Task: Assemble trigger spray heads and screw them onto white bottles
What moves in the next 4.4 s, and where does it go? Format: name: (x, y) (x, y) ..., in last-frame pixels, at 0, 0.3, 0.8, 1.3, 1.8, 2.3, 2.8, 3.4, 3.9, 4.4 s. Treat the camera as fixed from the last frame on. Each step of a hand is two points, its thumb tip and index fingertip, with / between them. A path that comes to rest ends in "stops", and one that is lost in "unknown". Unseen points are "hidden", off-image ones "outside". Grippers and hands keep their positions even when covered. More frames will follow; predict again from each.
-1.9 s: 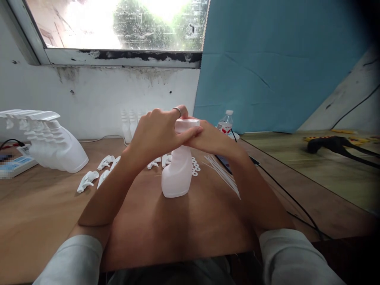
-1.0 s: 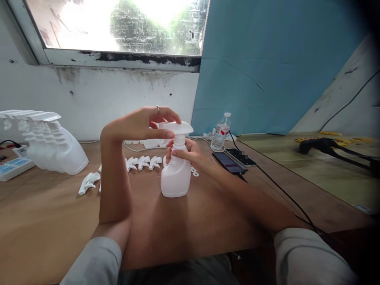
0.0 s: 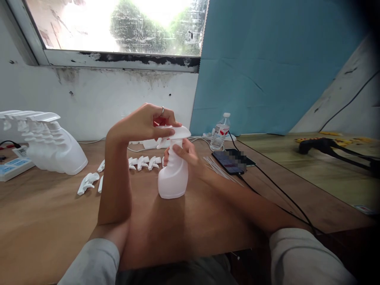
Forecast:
white plastic bottle: (173, 177) (174, 178) (173, 178) (174, 178) (173, 178) (176, 178) (179, 180) (180, 180) (163, 169) hidden
white trigger spray head: (177, 132) (177, 132) (177, 133) (178, 134) (177, 133) (179, 134) (183, 135) (184, 135) (162, 119) hidden
left hand: (175, 134)/(171, 135) (175, 135)/(172, 136) (174, 135)/(171, 136) (176, 136)/(173, 136) (174, 135)/(171, 136) (177, 133)/(178, 132) (182, 124)/(183, 126) (178, 121)/(175, 130) (154, 119)/(151, 118) unknown
right hand: (175, 145)/(172, 143) (177, 144)/(173, 144) (179, 144)/(173, 146) (175, 146)/(172, 140) (173, 146)/(170, 139) (173, 150)/(169, 149) (175, 154)/(171, 153) (175, 152)/(173, 152) (172, 153)/(165, 139) (172, 188)/(168, 186)

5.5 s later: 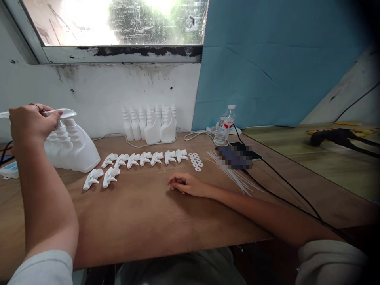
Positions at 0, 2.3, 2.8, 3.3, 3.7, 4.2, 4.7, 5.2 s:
white trigger spray head: (92, 178) (92, 178) (95, 174) (134, 184) (171, 172) stops
white trigger spray head: (110, 177) (110, 177) (112, 175) (149, 186) (186, 174) (184, 173) stops
white trigger spray head: (109, 159) (109, 159) (109, 159) (109, 159) (109, 159) (109, 163) (108, 166) (143, 176)
white trigger spray head: (122, 160) (122, 160) (122, 160) (122, 160) (122, 160) (125, 158) (119, 169) (155, 180)
right hand: (173, 186)/(169, 186) (172, 186)/(170, 186) (173, 186)/(169, 186) (177, 181)/(174, 183) (192, 166)/(189, 169) (192, 174)/(188, 176) (190, 174)/(184, 172) (187, 176)/(181, 173)

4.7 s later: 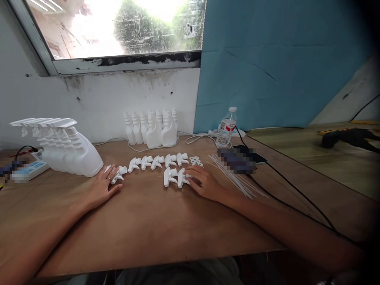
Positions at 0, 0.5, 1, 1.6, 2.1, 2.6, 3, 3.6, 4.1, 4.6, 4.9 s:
white trigger spray head: (109, 170) (141, 180) (144, 172) (142, 177) stops
white trigger spray head: (119, 173) (154, 184) (156, 176) stops
white trigger spray head: (134, 163) (134, 163) (134, 163) (134, 163) (134, 164) (127, 166) (161, 190) (170, 205) stops
small white gasket ring: hidden hidden hidden hidden (199, 173) (198, 172) (199, 172) (173, 200) (173, 199) hidden hidden
left hand: (121, 184)/(119, 167) (156, 199)/(153, 176) (162, 192)/(162, 172) (150, 183)/(154, 177) (131, 168)/(133, 161) (130, 169)/(128, 167) (153, 191)/(150, 189) (167, 210)/(168, 202) (169, 214)/(175, 202) (169, 212)/(173, 207) (170, 211)/(172, 207)
right hand: (190, 179)/(183, 176) (187, 181)/(180, 177) (199, 165)/(200, 160) (208, 163)/(212, 155) (213, 162)/(216, 155) (199, 174)/(200, 175) (200, 172)/(199, 175) (182, 205)/(174, 204) (178, 209)/(175, 206) (179, 208)/(170, 200) (179, 210)/(166, 200)

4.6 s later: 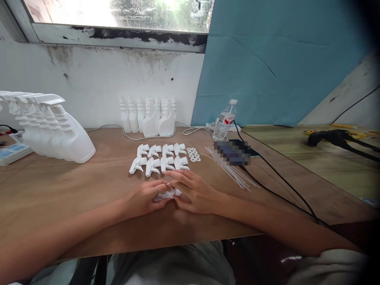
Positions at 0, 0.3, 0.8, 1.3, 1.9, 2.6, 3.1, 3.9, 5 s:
thin translucent dip tube: hidden hidden hidden hidden hidden (228, 160) (207, 136) (199, 150) (178, 166)
left hand: (167, 199)/(170, 194) (167, 198)/(169, 194) (167, 198)/(172, 192) (167, 199)/(173, 192) (165, 200)/(175, 187) (168, 201)/(173, 191) (168, 199)/(170, 184) (169, 201)/(173, 183) (169, 201)/(173, 185)
right hand: (177, 196)/(168, 187) (177, 197)/(165, 187) (180, 191)/(174, 193) (180, 192)/(174, 196) (224, 158)/(231, 162) (229, 156)/(233, 157) (203, 148)/(202, 148) (187, 170)/(187, 172) (171, 189)/(174, 193)

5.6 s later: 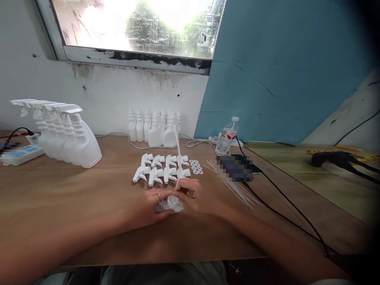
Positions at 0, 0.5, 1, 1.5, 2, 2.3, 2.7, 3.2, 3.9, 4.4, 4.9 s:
white trigger spray head: (172, 204) (171, 203) (170, 204) (171, 205) (171, 205) (171, 205) (171, 205) (171, 205) (170, 201) (189, 171) (214, 153)
thin translucent dip tube: (179, 158) (175, 161) (169, 161) (172, 162) (173, 160) (172, 160) (172, 160) (172, 160) (163, 158) (199, 141) (194, 132)
left hand: (172, 211)/(176, 195) (171, 213)/(173, 191) (170, 213)/(169, 191) (170, 214)/(170, 192) (169, 214)/(171, 193) (169, 213)/(170, 193) (169, 213)/(171, 193) (169, 213)/(171, 193) (171, 206)/(168, 188) (174, 156)/(177, 146) (160, 122)/(153, 115)
right hand: (174, 194)/(181, 198) (174, 196)/(178, 199) (190, 191)/(189, 190) (188, 195)/(185, 189) (188, 193)/(185, 186) (186, 197)/(183, 190) (188, 194)/(183, 188) (187, 190)/(183, 187) (188, 195)/(179, 190) (197, 175)/(190, 170) (215, 160)/(220, 147)

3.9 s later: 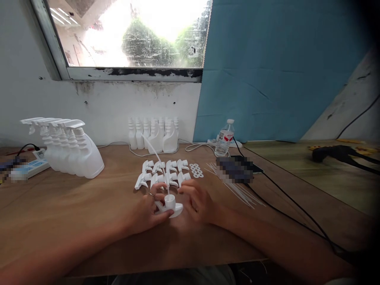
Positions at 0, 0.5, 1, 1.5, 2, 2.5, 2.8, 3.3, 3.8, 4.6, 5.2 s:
white trigger spray head: (171, 207) (187, 175) (209, 157) (222, 152) (217, 152) (203, 131) (187, 138) (183, 143) (183, 142) (186, 143) (187, 144)
thin translucent dip tube: (163, 165) (195, 146) (189, 138) (185, 137) (183, 147) hidden hidden hidden hidden hidden hidden
white plastic bottle: (155, 139) (155, 139) (155, 140) (153, 136) (147, 140) (176, 187) (181, 188) stops
left hand: (172, 211)/(169, 194) (172, 162)/(175, 152) (159, 130)/(152, 124) (156, 138)/(156, 129) (152, 146)/(159, 140) (181, 187)/(182, 165) (183, 184)/(182, 164) (172, 157)/(176, 154) (186, 141)/(181, 142) (186, 143)/(171, 143) (187, 142)/(171, 145)
right hand: (189, 199)/(179, 195) (195, 179)/(188, 174) (211, 163)/(213, 151) (219, 161)/(226, 147) (216, 161)/(220, 146) (207, 144)/(205, 125) (192, 145)/(187, 134) (187, 151)/(186, 144) (184, 151)/(177, 153) (182, 158)/(178, 163) (185, 156)/(177, 161)

